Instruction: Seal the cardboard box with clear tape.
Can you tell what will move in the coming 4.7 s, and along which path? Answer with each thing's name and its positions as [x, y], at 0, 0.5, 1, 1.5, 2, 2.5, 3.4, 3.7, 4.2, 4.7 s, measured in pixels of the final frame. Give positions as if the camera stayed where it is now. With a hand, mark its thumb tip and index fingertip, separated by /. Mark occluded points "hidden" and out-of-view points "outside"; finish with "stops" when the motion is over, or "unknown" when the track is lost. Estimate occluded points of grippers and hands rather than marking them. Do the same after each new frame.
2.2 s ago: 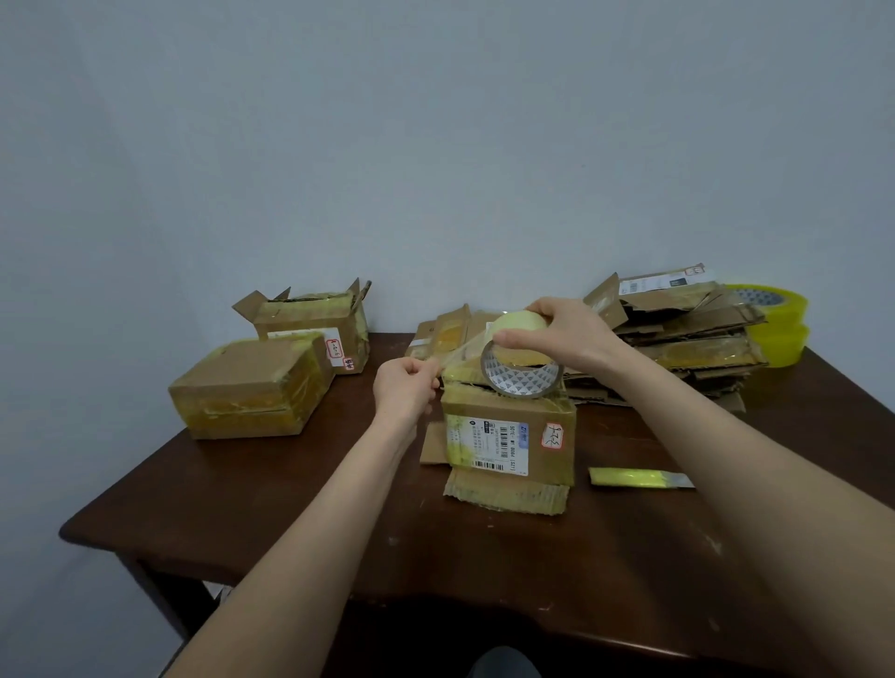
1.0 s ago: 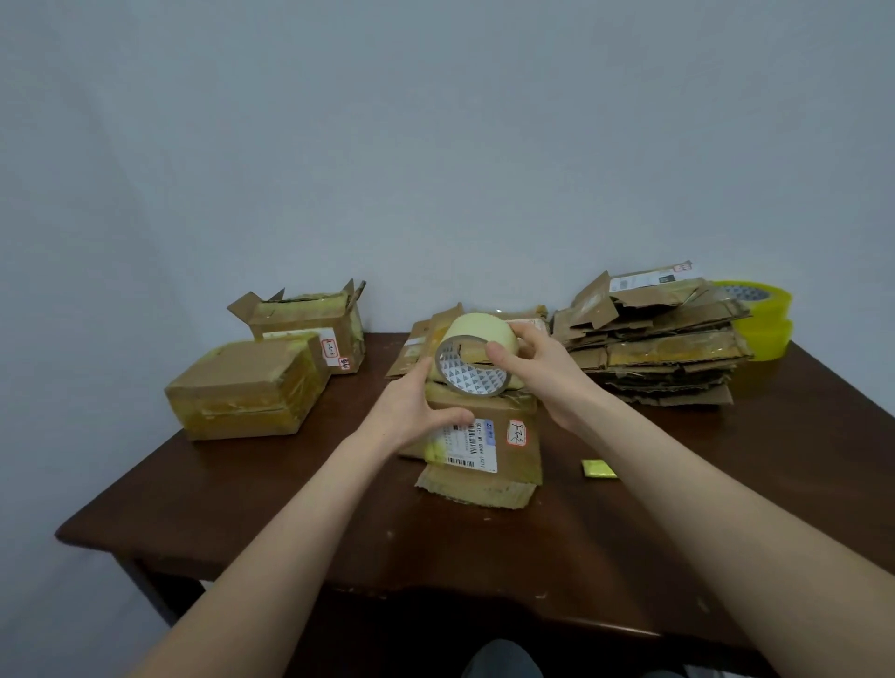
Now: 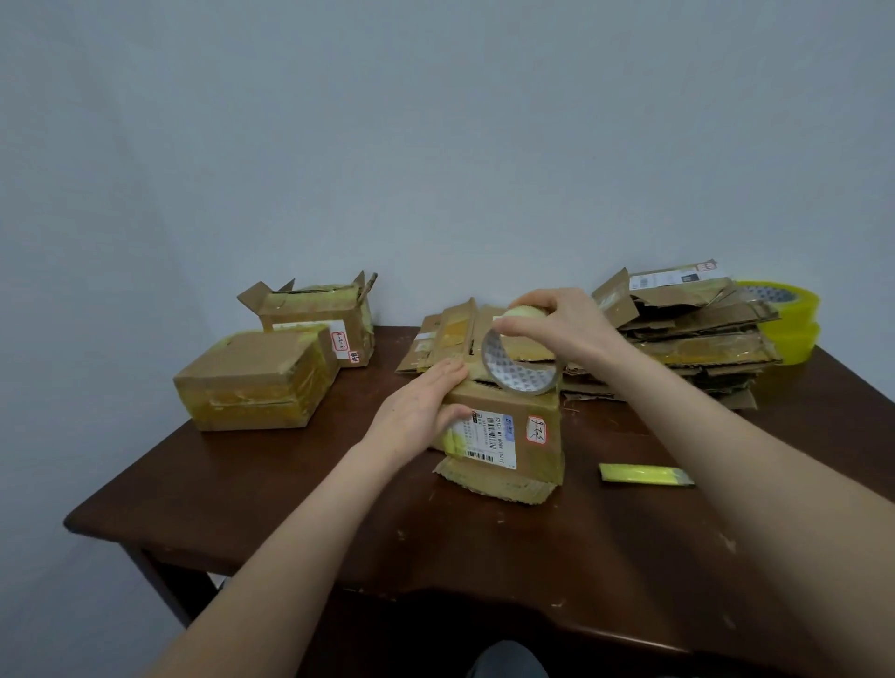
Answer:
small cardboard box with blue-marked label: [496, 424] [508, 427] [517, 429] [521, 427] [497, 424] [487, 423] [486, 410] [488, 408] [478, 411] [478, 411]
roll of clear tape: [522, 354] [561, 364] [575, 368] [635, 427] [600, 422] [592, 419] [649, 434] [657, 437] [653, 419] [645, 424]
yellow utility knife: [645, 475] [645, 475] [645, 475] [645, 475] [645, 475] [645, 475] [645, 475] [645, 475] [662, 486] [551, 447]
left hand: [471, 403]/[467, 356] [523, 412]/[506, 355] [521, 410]/[516, 355] [526, 407]/[505, 378] [476, 373]/[468, 360] [543, 406]/[537, 363] [526, 398]/[541, 368] [543, 409]/[550, 392] [628, 476]/[637, 456] [549, 450]/[539, 448]
right hand: [491, 321]/[503, 313] [526, 311]/[538, 297] [548, 311]/[577, 335] [583, 371]/[629, 384] [561, 363]/[584, 386] [565, 360]/[578, 394] [594, 384]/[605, 385] [599, 387]/[592, 395] [593, 369]/[588, 374] [587, 374]/[581, 382]

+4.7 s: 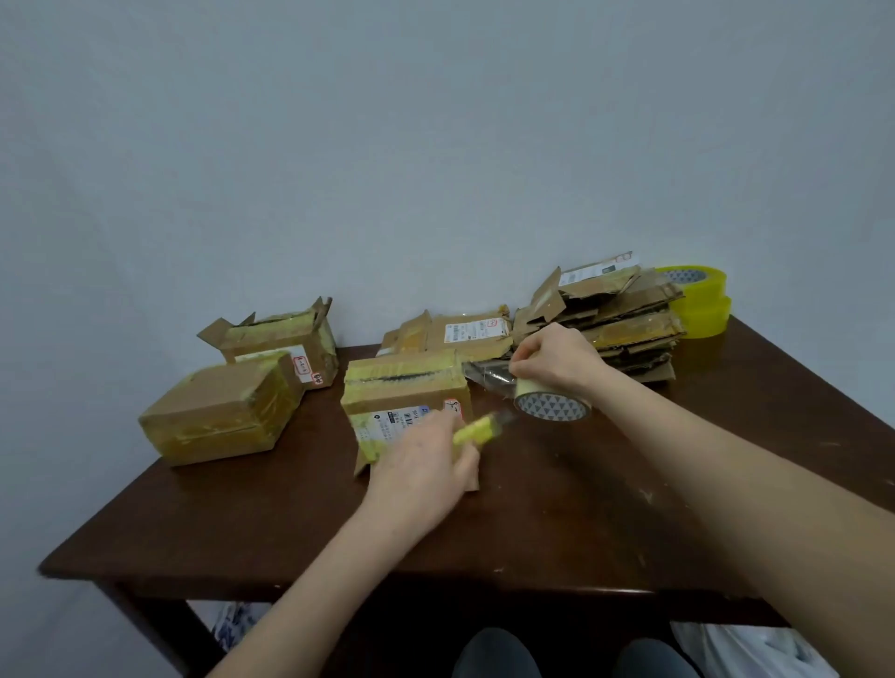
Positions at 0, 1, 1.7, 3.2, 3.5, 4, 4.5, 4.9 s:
small cardboard box with blue-marked label: [406, 403] [413, 407] [418, 400] [424, 395] [424, 395] [429, 403] [429, 405] [414, 393]
roll of clear tape: [552, 398] [550, 437] [570, 420] [691, 416] [731, 428] stops
yellow utility knife: [478, 431] [469, 404] [475, 391] hidden [539, 419] stops
left hand: [475, 432]/[469, 433] [468, 400]/[458, 416] [472, 388]/[468, 395] [651, 349]/[621, 385] [382, 310]/[383, 292] [431, 361]/[380, 368] [382, 365]/[386, 386] [360, 353]/[367, 356]
right hand: [515, 365]/[511, 372] [526, 378]/[523, 390] [553, 363]/[549, 374] [687, 409]/[686, 393] [528, 344]/[528, 320] [425, 357]/[465, 376] [459, 365]/[462, 382] [425, 364]/[444, 375]

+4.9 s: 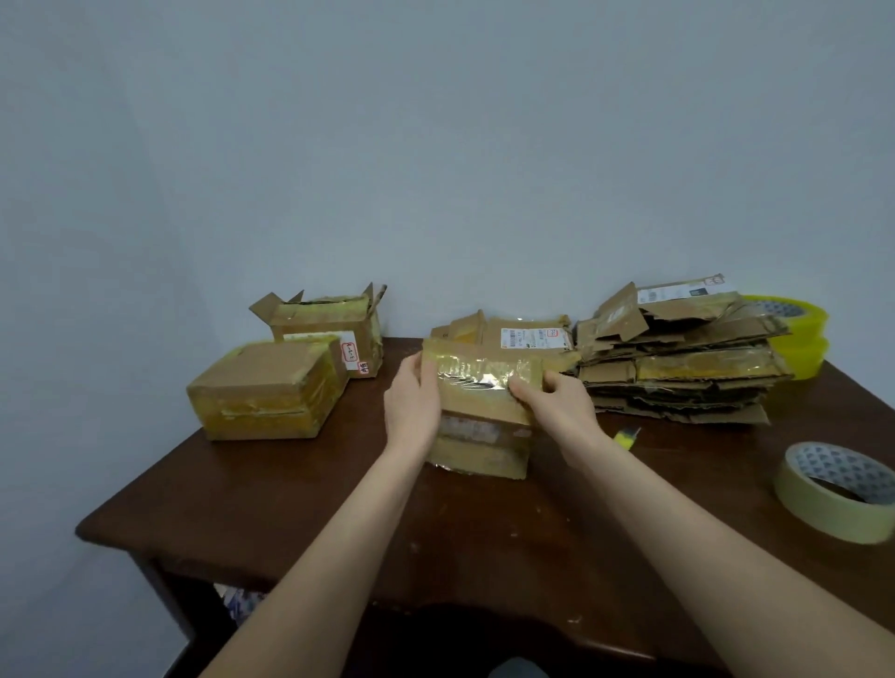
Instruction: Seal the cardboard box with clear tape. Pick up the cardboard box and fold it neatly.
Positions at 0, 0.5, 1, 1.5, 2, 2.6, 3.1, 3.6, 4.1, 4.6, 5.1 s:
small cardboard box with blue-marked label: [481, 403] [305, 287] [261, 329] stops
cardboard box with orange-marked label: [509, 338] [509, 338] [509, 338] [503, 345] [491, 309] [480, 403] [475, 407] [470, 402] [474, 405] [473, 401] [483, 406]
left hand: [430, 352]/[432, 355] [241, 295]/[240, 290] [245, 332]/[227, 299] [458, 342]/[430, 341] [446, 307]/[444, 303] [468, 426]/[420, 365] [451, 392]/[402, 317] [440, 389]/[403, 298] [425, 377]/[415, 381] [437, 349]/[385, 282] [445, 349]/[455, 334]
right hand: [498, 373]/[512, 386] [350, 306]/[359, 287] [313, 333]/[314, 302] [542, 349]/[549, 331] [537, 336]/[568, 319] [519, 418]/[547, 369] [526, 393]/[539, 320] [519, 380]/[534, 311] [508, 379]/[503, 351] [500, 364]/[537, 294] [499, 385]/[494, 338]

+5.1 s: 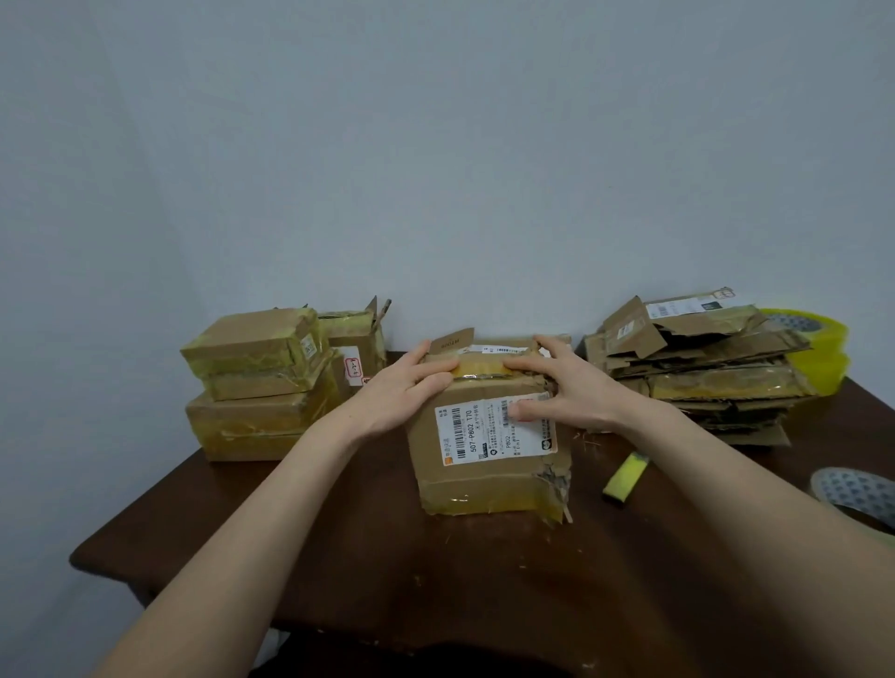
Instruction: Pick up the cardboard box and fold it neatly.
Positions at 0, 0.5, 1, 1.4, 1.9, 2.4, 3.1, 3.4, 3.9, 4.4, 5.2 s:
roll of clear tape: [857, 500] [857, 500] [857, 500] [857, 500] [857, 500] [857, 500] [857, 500] [857, 500] [857, 500] [636, 376] [528, 378]
cardboard box with orange-marked label: [489, 428] [520, 424] [498, 436] [497, 456] [518, 460] [514, 458] [515, 461] [517, 464] [530, 467] [529, 465] [503, 463]
left hand: [450, 370]/[459, 354] [431, 331]/[455, 350] [423, 433]/[422, 438] [381, 420]/[385, 388] [498, 437]/[497, 384] [512, 433]/[480, 375] [504, 436]/[472, 381] [542, 446]/[528, 392] [556, 434]/[538, 392] [547, 426]/[547, 402] [467, 409]/[463, 379]
right hand: [506, 408]/[500, 357] [544, 390]/[550, 346] [528, 405]/[529, 359] [518, 449]/[520, 396] [532, 451]/[540, 378] [530, 451]/[549, 387] [518, 448]/[535, 389] [526, 445]/[537, 386] [730, 472]/[730, 428] [671, 370]/[664, 335] [528, 335]/[533, 360]

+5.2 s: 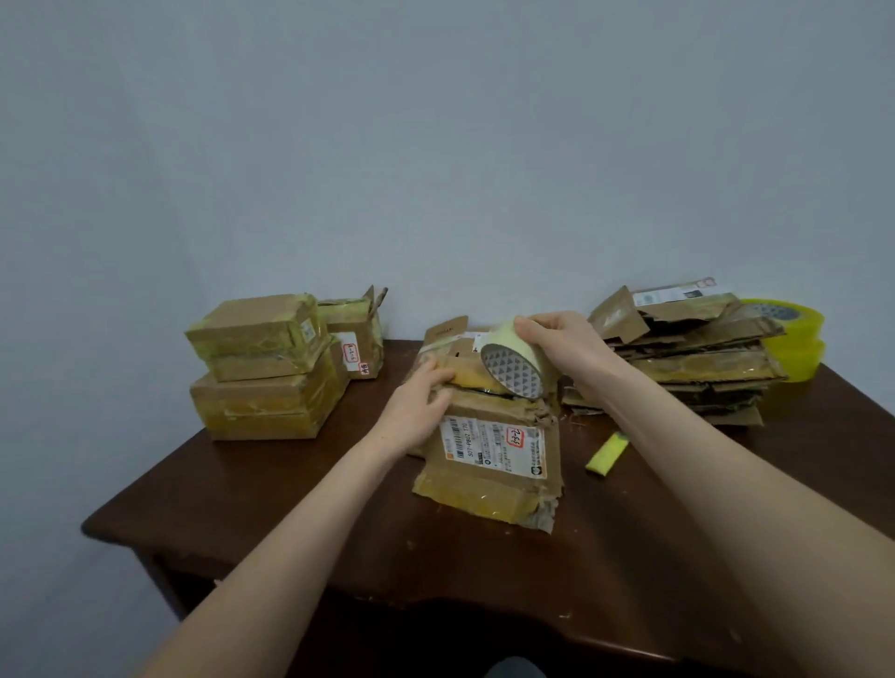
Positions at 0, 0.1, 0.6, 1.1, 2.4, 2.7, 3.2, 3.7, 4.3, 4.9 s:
roll of clear tape: [516, 361] [520, 348] [576, 362] [582, 333] [513, 343] [499, 364] [488, 371] [489, 367] [534, 374] [515, 364]
cardboard box with orange-marked label: [489, 438] [492, 439] [501, 440] [509, 440] [499, 445] [496, 442] [501, 444] stops
left hand: [457, 388]/[454, 361] [478, 405]/[449, 360] [484, 410]/[459, 361] [493, 406]/[466, 380] [463, 410]/[474, 379] [453, 409]/[450, 347] [453, 345]/[454, 376] [420, 353]/[418, 367] [395, 380]/[398, 384] [500, 407]/[477, 351]
right hand: [514, 318]/[520, 343] [529, 305]/[526, 335] [587, 351]/[578, 351] [591, 311]/[576, 319] [513, 287]/[516, 320] [488, 312]/[488, 343] [463, 322]/[469, 351] [449, 345]/[460, 330] [481, 337]/[507, 348] [490, 340]/[500, 326]

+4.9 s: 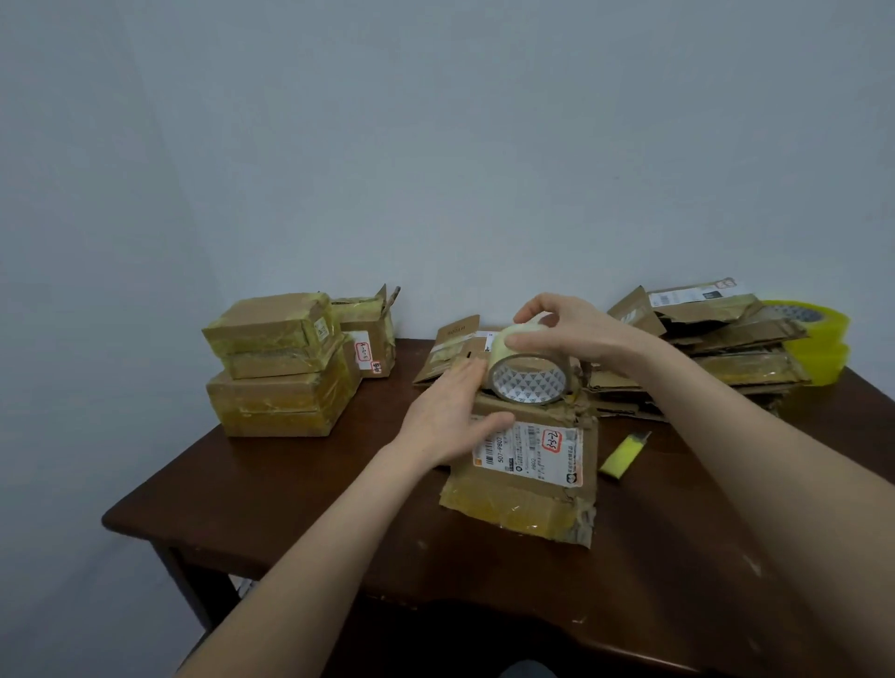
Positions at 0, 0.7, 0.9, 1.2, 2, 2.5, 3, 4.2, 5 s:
roll of clear tape: [529, 365] [566, 360] [574, 363] [596, 363] [519, 368] [520, 346] [576, 378] [568, 383] [587, 416]
cardboard box with orange-marked label: [520, 447] [535, 444] [540, 442] [548, 435] [487, 451] [490, 448] [494, 449] [481, 449] [483, 449]
left hand: [513, 409]/[490, 352] [497, 406]/[488, 354] [509, 412]/[492, 355] [543, 420]/[503, 338] [497, 440]/[471, 350] [476, 438]/[464, 354] [476, 436]/[465, 349] [523, 434]/[503, 367] [512, 428]/[516, 388]
right hand: [503, 341]/[514, 327] [524, 329]/[537, 319] [551, 319]/[560, 323] [585, 318]/[584, 326] [514, 341]/[515, 333] [500, 317]/[500, 295] [539, 347]/[534, 335] [540, 345]/[545, 340] [563, 381]/[558, 370]

